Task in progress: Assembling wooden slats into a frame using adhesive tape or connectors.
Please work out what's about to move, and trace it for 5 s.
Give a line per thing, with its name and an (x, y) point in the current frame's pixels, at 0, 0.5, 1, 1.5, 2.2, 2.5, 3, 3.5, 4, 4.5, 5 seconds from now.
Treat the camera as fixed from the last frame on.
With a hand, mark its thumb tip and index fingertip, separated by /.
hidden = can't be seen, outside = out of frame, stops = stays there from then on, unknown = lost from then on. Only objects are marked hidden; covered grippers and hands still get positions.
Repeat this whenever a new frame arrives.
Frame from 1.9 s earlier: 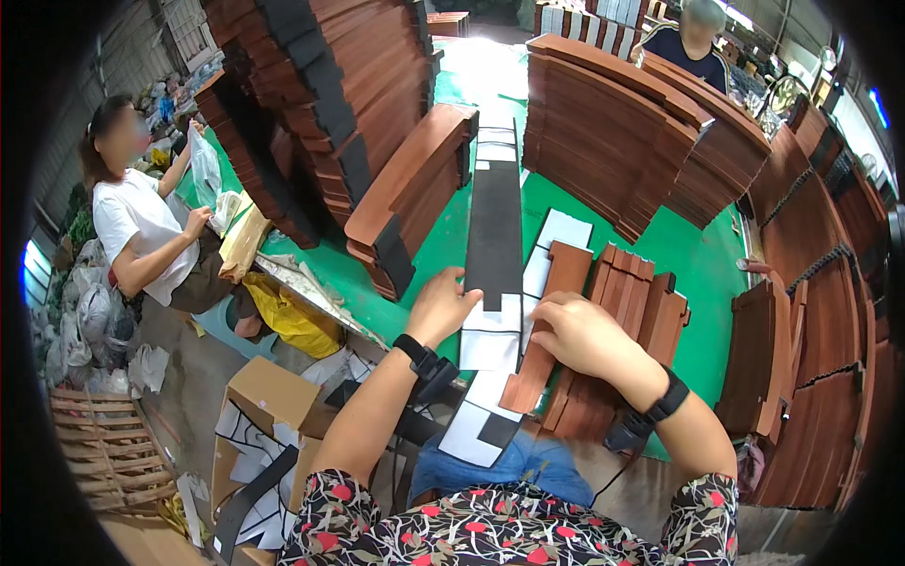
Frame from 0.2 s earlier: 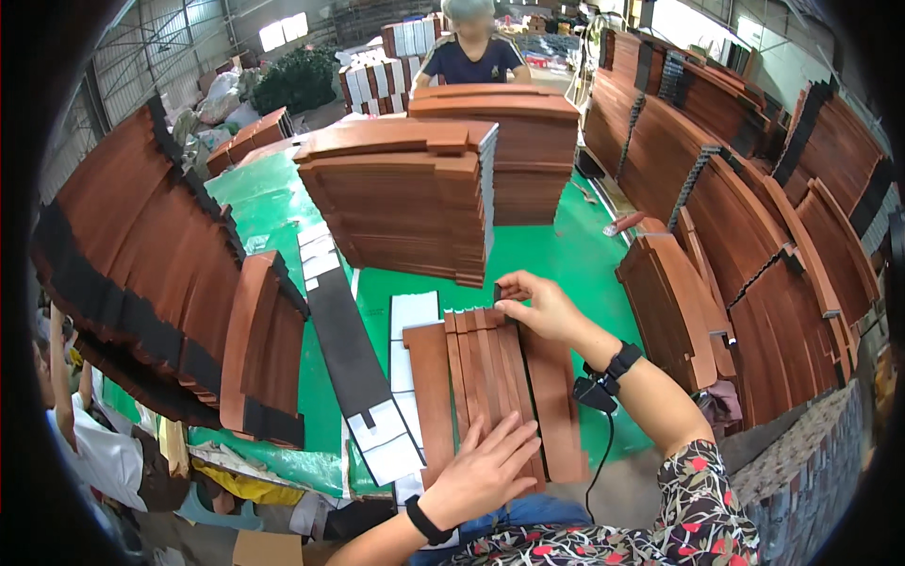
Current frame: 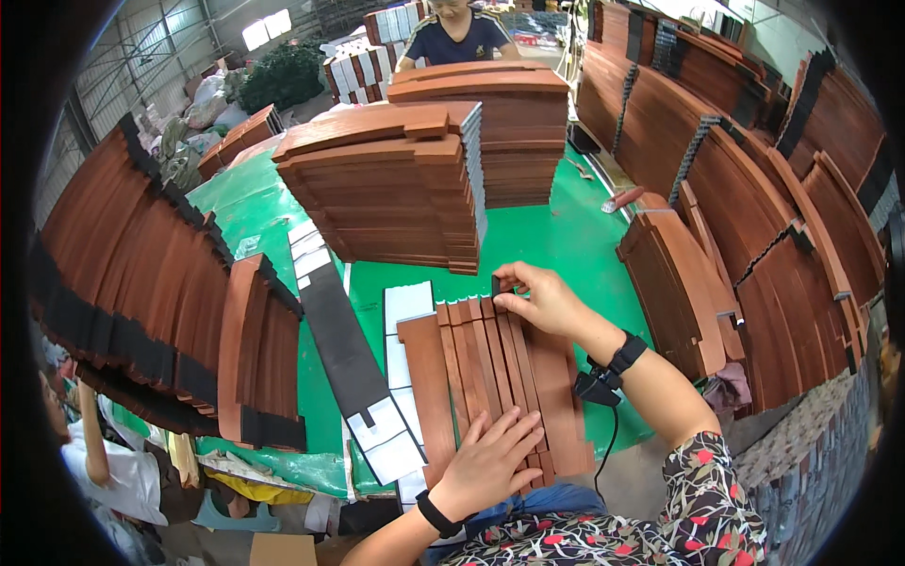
small black adhesive pad: (498, 286) (499, 300) (501, 301) (500, 300) (499, 302) (504, 299) (505, 301) (507, 303) (507, 303) (507, 303) hidden
small black adhesive pad: hidden hidden hidden hidden hidden hidden hidden hidden (395, 388) (383, 397) (491, 289)
reddish-brown wooden slat: (518, 375) (515, 378) (520, 377) (521, 377) (518, 377) (522, 373) (543, 370) hidden hidden hidden hidden
left hand: (536, 473)/(539, 431) (537, 475)/(541, 435) (541, 474)/(545, 434) (541, 474)/(546, 435) (540, 471)/(545, 432) (541, 469)/(546, 430) (528, 451)/(528, 410) (362, 405)/(333, 390) (375, 382)/(384, 377) (369, 394)/(358, 376) (536, 482)/(529, 430)
right hand: (496, 299)/(496, 275) (507, 311)/(503, 293) (511, 311)/(507, 291) (511, 312)/(507, 292) (508, 310)/(506, 296) (514, 311)/(502, 288) (527, 316)/(505, 291) (460, 399)/(440, 381) (400, 408)/(387, 377) (394, 407)/(372, 380) (484, 304)/(487, 278)

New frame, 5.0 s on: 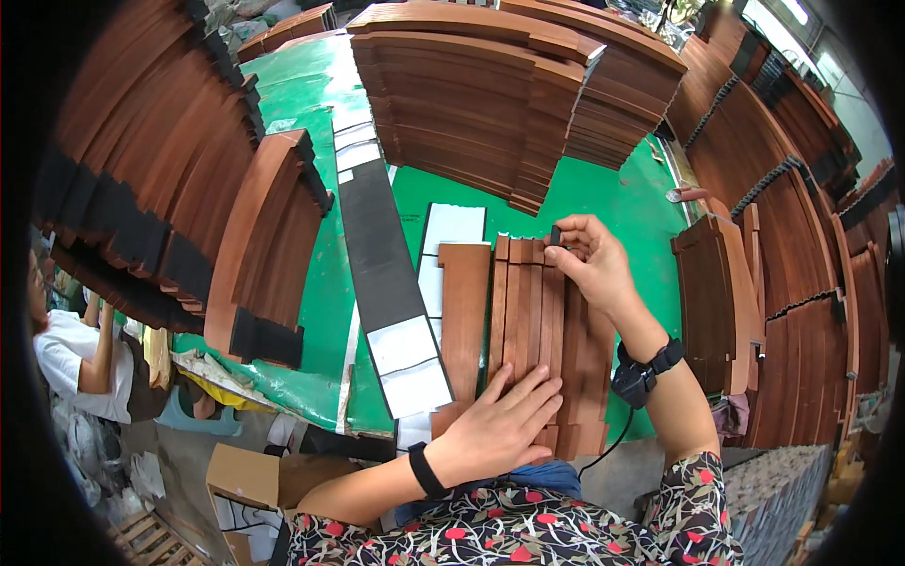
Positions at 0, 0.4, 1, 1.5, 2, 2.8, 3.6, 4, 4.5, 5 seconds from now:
left hand: (546, 452)/(555, 396) (546, 453)/(558, 401) (547, 454)/(559, 403) (546, 454)/(558, 403) (548, 454)/(560, 402) (548, 454)/(559, 403) (546, 455)/(559, 404) (554, 451)/(565, 399) (391, 322)/(362, 288) (395, 288)/(400, 280)
right hand: (546, 249)/(555, 224) (555, 265)/(567, 240) (551, 267)/(561, 243) (550, 265)/(559, 242) (550, 267)/(564, 243) (548, 266)/(559, 243) (548, 268)/(556, 243) (559, 273)/(559, 241) (556, 287)/(559, 247) (450, 348)/(446, 324)

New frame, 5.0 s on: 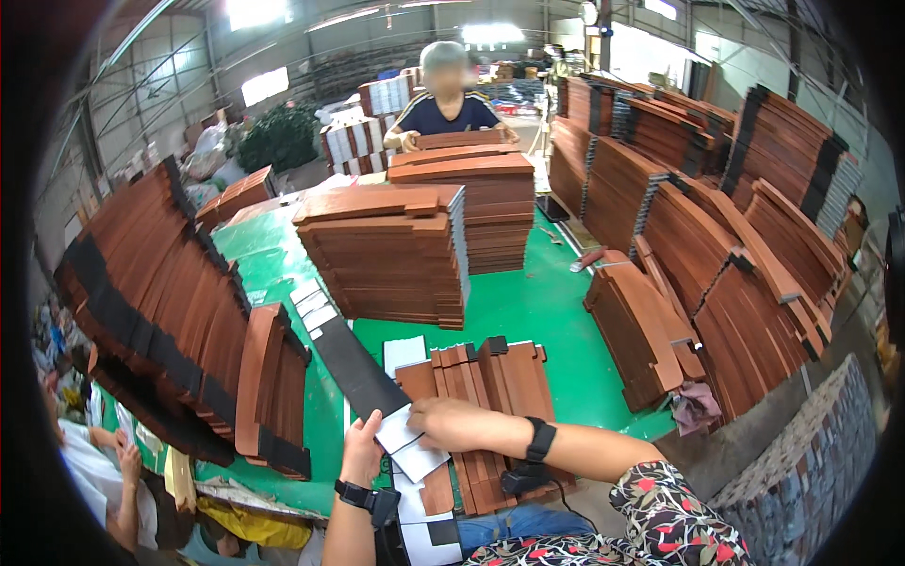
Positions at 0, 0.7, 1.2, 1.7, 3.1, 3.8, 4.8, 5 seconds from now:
long black adhesive pad sheet with white backing: (358, 374) (353, 393) (364, 399) (371, 390) (347, 388) stops
small black adhesive pad: hidden hidden hidden (416, 422) (435, 444) (472, 351) stops
reddish-brown wooden slat: (472, 410) (472, 410) (472, 410) (472, 410) (472, 410) (493, 420) stops
left hand: (374, 411)/(377, 407) (376, 435)/(385, 416) (390, 447)/(401, 425) (385, 438)/(409, 422) (430, 443)/(437, 448) (518, 496)/(511, 454) unknown
right hand: (425, 444)/(417, 427) (414, 427)/(396, 396) (422, 438)/(405, 408) (429, 432)/(425, 418) (443, 459)/(428, 434) (477, 361)/(472, 339) stops

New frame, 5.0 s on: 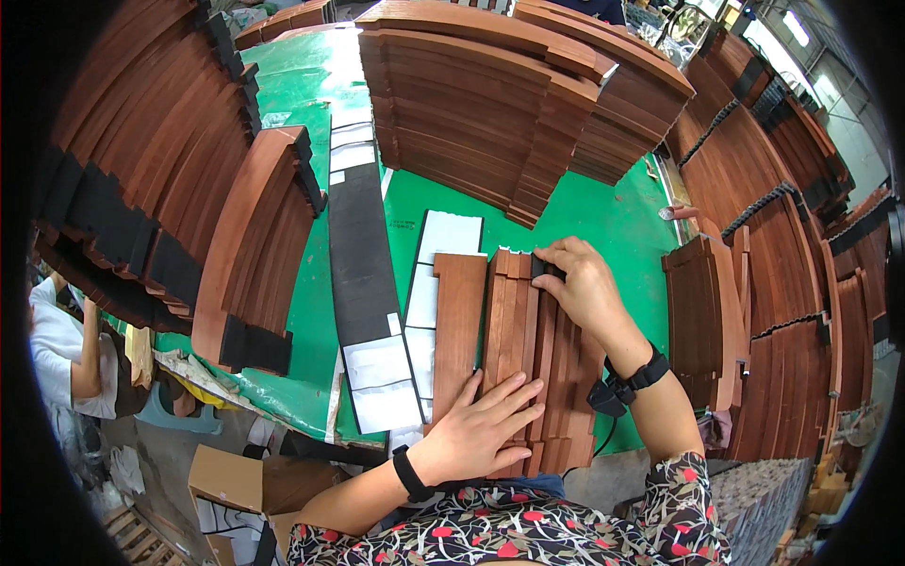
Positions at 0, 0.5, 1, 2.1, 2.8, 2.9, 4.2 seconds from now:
long black adhesive pad sheet with white backing: (361, 259) (361, 259) (361, 259) (382, 260) (379, 261) (379, 262) (367, 257)
small black adhesive pad: hidden hidden hidden hidden (421, 330) (422, 331) (529, 268)
left hand: (526, 455)/(538, 406) (526, 453)/(539, 406) (491, 415)/(492, 362) (384, 319)/(395, 302) (388, 336)/(393, 308) (390, 337)/(394, 308) (508, 461)/(513, 406)
right hand: (538, 283)/(540, 251) (539, 281)/(541, 250) (549, 284)/(552, 256) (424, 333)/(418, 298) (423, 339)/(422, 306) (424, 340)/(422, 307) (529, 285)/(532, 255)

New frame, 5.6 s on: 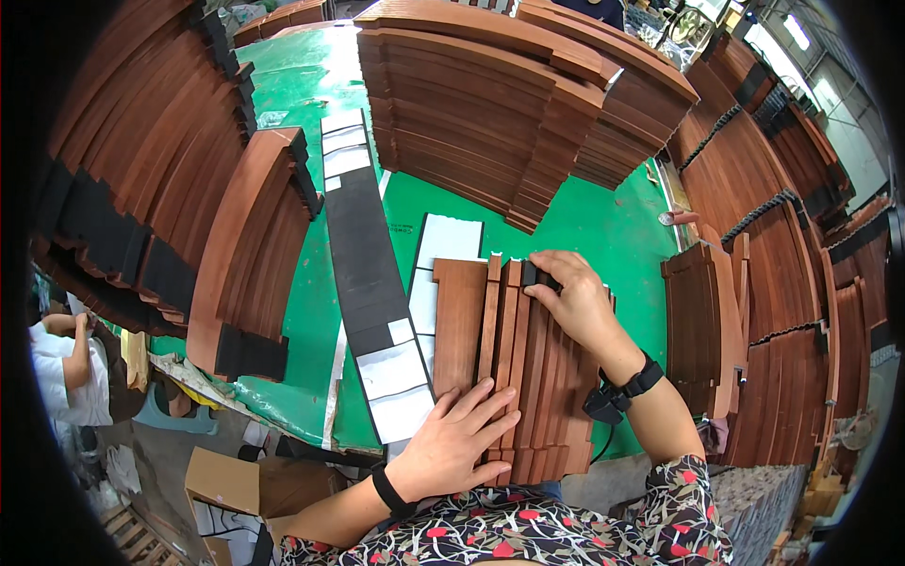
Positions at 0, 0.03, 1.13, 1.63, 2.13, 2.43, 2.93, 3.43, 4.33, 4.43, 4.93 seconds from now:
long black adhesive pad sheet with white backing: (363, 262) (363, 262) (363, 262) (363, 262) (363, 262) (381, 256) (387, 265) (371, 266) stops
small black adhesive pad: hidden hidden hidden hidden hidden hidden (420, 321) (508, 275) (521, 270) stops
right hand: (531, 290)/(534, 258) (530, 289)/(534, 258) (529, 293)/(527, 263) (528, 289)/(530, 259) (500, 325)/(498, 297) (441, 332)/(436, 317) (430, 329)/(422, 297) (505, 283)/(511, 269) (525, 287)/(528, 251) stops

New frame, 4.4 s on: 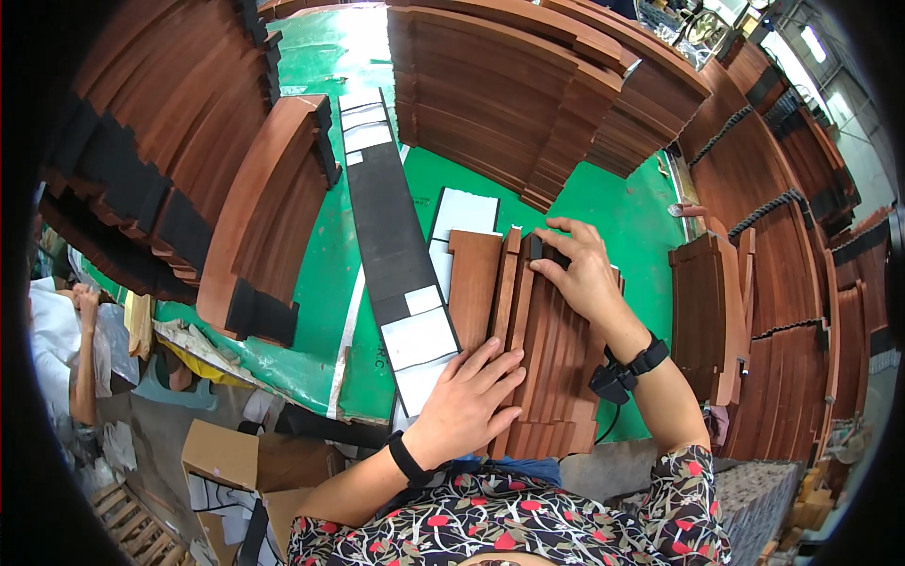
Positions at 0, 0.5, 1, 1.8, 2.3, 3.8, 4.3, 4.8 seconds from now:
small black adhesive pad: hidden hidden hidden hidden hidden (442, 272) (544, 221) (523, 243)
left hand: (513, 413)/(518, 374) (514, 414)/(519, 375) (514, 415)/(519, 375) (511, 414)/(518, 374) (461, 371)/(458, 327) (389, 294)/(380, 276) (500, 404)/(499, 356) (510, 416)/(509, 365)
right hand: (537, 265)/(541, 230) (535, 265)/(541, 231) (535, 264)/(540, 230) (534, 264)/(533, 235) (538, 271)/(541, 234) (440, 283)/(440, 257) (537, 240)/(539, 204) (522, 260)/(524, 224)

